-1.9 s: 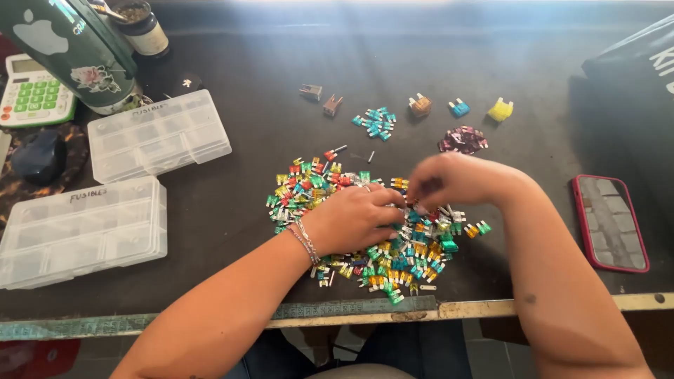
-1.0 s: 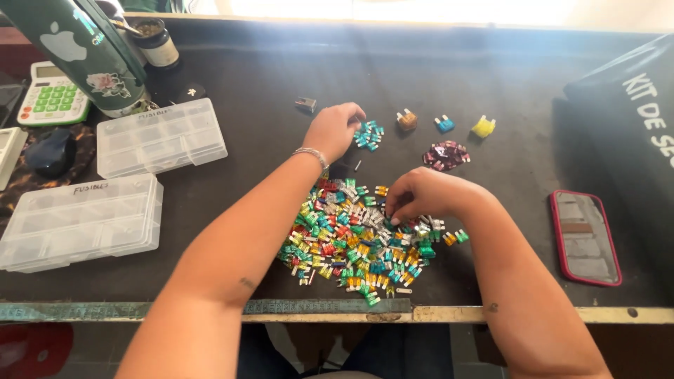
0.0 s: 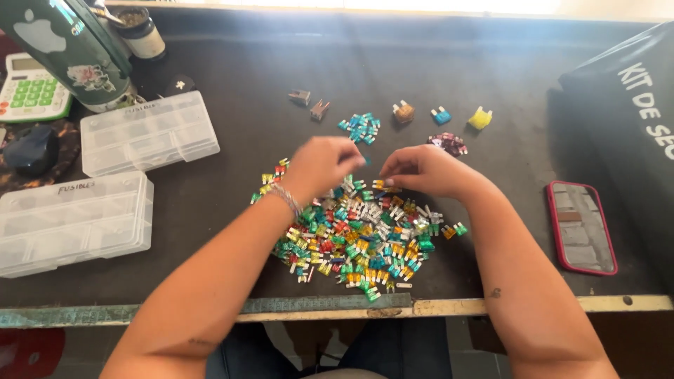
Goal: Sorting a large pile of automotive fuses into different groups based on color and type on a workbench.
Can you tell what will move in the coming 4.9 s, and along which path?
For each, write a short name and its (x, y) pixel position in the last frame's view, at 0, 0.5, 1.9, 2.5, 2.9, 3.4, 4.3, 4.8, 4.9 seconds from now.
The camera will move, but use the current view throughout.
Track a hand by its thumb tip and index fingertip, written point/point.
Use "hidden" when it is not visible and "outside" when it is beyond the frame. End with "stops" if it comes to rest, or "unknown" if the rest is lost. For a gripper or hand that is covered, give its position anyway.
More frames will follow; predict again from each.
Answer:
small blue blade fuse: (366, 160) (358, 122) hidden hidden hidden hidden hidden hidden hidden
small blue blade fuse: hidden hidden hidden hidden hidden (386, 234) (386, 163) (356, 120) (353, 122)
left hand: (361, 162)/(359, 162) (359, 133)/(356, 115) (354, 123)/(349, 122) (380, 217)/(364, 221) (374, 266)/(374, 251) (374, 226)/(370, 229) (382, 170)/(380, 169) (353, 127)/(349, 121) (356, 132)/(351, 118)
right hand: (388, 187)/(383, 178) (392, 216)/(392, 206) (390, 212)/(387, 194) (393, 273)/(389, 252) (390, 255)/(390, 241) (395, 243)/(393, 231) (393, 171)/(388, 156) (399, 171)/(393, 159) (399, 169)/(394, 157)

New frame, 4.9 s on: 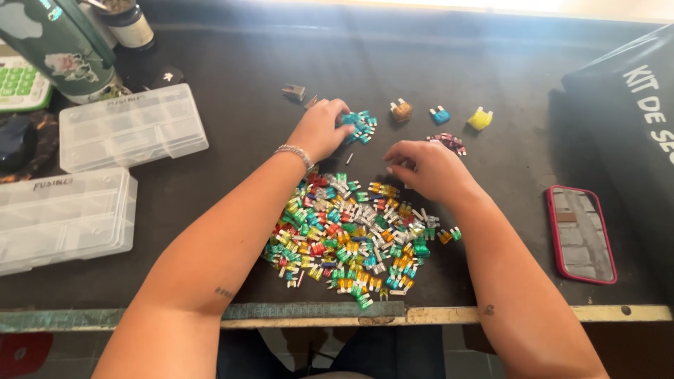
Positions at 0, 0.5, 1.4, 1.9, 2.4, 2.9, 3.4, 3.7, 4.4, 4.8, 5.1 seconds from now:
small blue blade fuse: hidden hidden hidden hidden (350, 156) (356, 116) hidden hidden hidden hidden hidden
small blue blade fuse: hidden hidden (366, 265) (368, 268) (364, 255) (364, 234) (381, 181) (380, 181) hidden hidden hidden
left hand: (352, 131)/(346, 116) (350, 156)/(352, 130) (334, 198)/(328, 185) (340, 198)/(339, 184) (345, 157)/(350, 150) (352, 122)/(361, 113) (375, 184)/(375, 179) (376, 184)/(377, 178) (383, 157)/(390, 146) (406, 278)/(411, 270) (405, 286)/(405, 271)
right hand: (395, 171)/(389, 158) (378, 237)/(373, 223) (370, 271)/(371, 254) (373, 280)/(369, 262) (369, 265)/(369, 247) (369, 244)/(372, 229) (382, 186)/(386, 176) (383, 185)/(386, 175) (390, 178)/(393, 171) (398, 177)/(394, 170) (398, 178)/(393, 172)

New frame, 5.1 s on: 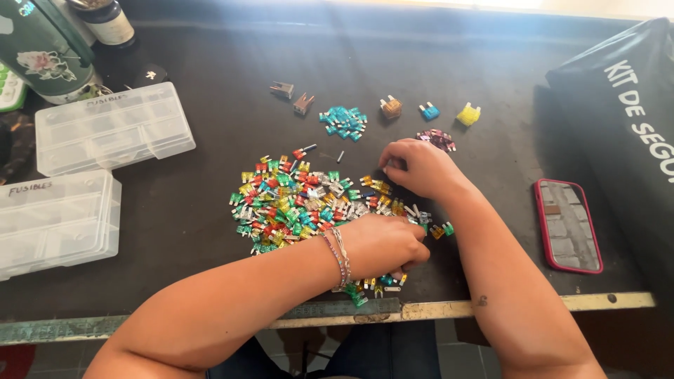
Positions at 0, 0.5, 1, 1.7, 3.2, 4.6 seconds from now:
small blue blade fuse: hidden (356, 148) (336, 117) hidden hidden hidden
small blue blade fuse: (388, 280) (388, 280) (388, 280) (388, 281) (337, 121) hidden
left hand: (398, 281)/(398, 266) (360, 142)/(365, 138) (339, 129)/(346, 105) (379, 280)/(389, 274) (334, 126)/(335, 119) (310, 223)/(313, 218)
right hand: (389, 173)/(384, 167) (388, 173)/(386, 166) (388, 173)/(386, 166) (386, 174)/(385, 166) (387, 174)/(387, 167) (332, 214)/(330, 209)

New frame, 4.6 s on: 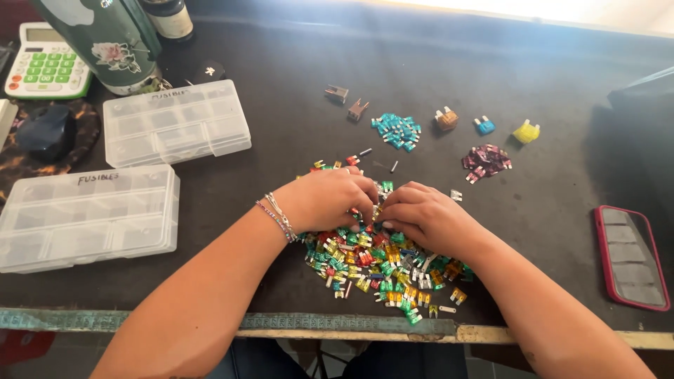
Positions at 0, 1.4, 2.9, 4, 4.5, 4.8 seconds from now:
left hand: (358, 231)/(362, 226) (372, 188)/(364, 182) (377, 227)/(371, 213) (361, 243)/(363, 230) (363, 249)/(366, 240) (359, 246)/(363, 237)
right hand: (384, 225)/(381, 219) (388, 200)/(386, 184) (401, 199)/(394, 195) (382, 226)/(382, 212) (381, 226)/(384, 211) (378, 230)/(383, 213)

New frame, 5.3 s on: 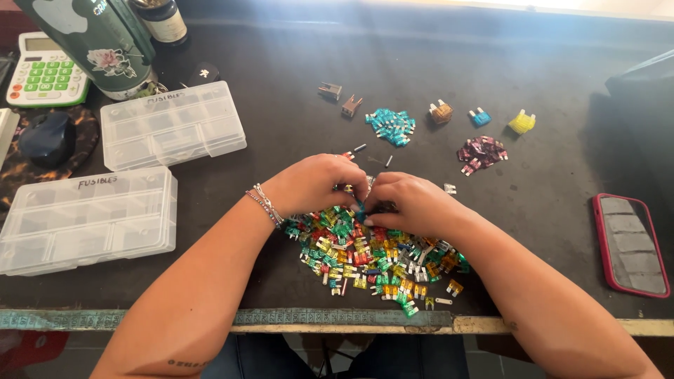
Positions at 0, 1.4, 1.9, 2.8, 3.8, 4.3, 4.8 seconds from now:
small blue blade fuse: (360, 213) (408, 139) hidden hidden hidden hidden hidden
small blue blade fuse: hidden hidden hidden hidden hidden (320, 189) (346, 175)
left hand: (360, 211)/(357, 201) (352, 209)/(352, 202) (359, 191)/(362, 181) (348, 165)/(355, 147) (321, 184)/(323, 179) (311, 193)/(312, 185) (340, 175)/(339, 173)
right hand: (370, 224)/(373, 211) (414, 140)/(414, 133) (407, 148)/(400, 139) (421, 133)/(421, 127) (424, 147)/(415, 127) (400, 169)/(391, 158) (374, 181)/(368, 170)

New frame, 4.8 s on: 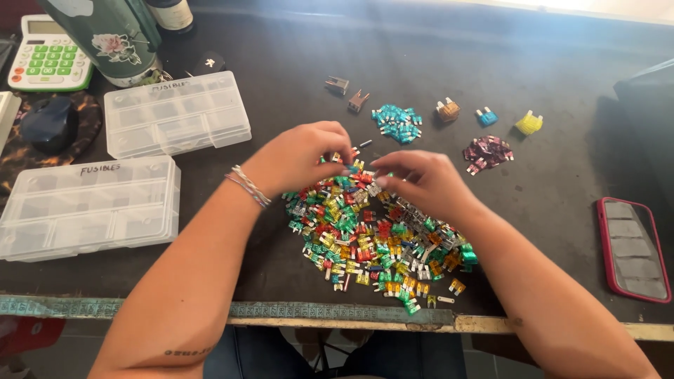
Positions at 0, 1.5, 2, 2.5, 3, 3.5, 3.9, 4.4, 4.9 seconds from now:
small blue blade fuse: hidden hidden hidden hidden (359, 203) (365, 191) (383, 160) (411, 130) (422, 134)
left hand: (346, 170)/(344, 168) (321, 229)/(346, 198) (344, 194)/(348, 186) (340, 184)/(340, 178) (355, 210)/(354, 197) (361, 194)/(357, 185) (358, 184)/(358, 162) (375, 203)/(374, 173) (382, 239)/(391, 198)
right hand: (380, 177)/(374, 165) (376, 207)/(368, 193) (377, 229)/(373, 215) (373, 223)/(366, 198) (372, 211)/(369, 195) (369, 201)/(368, 189) (391, 164)/(388, 158) (418, 130)/(419, 121) (423, 222)/(414, 184)

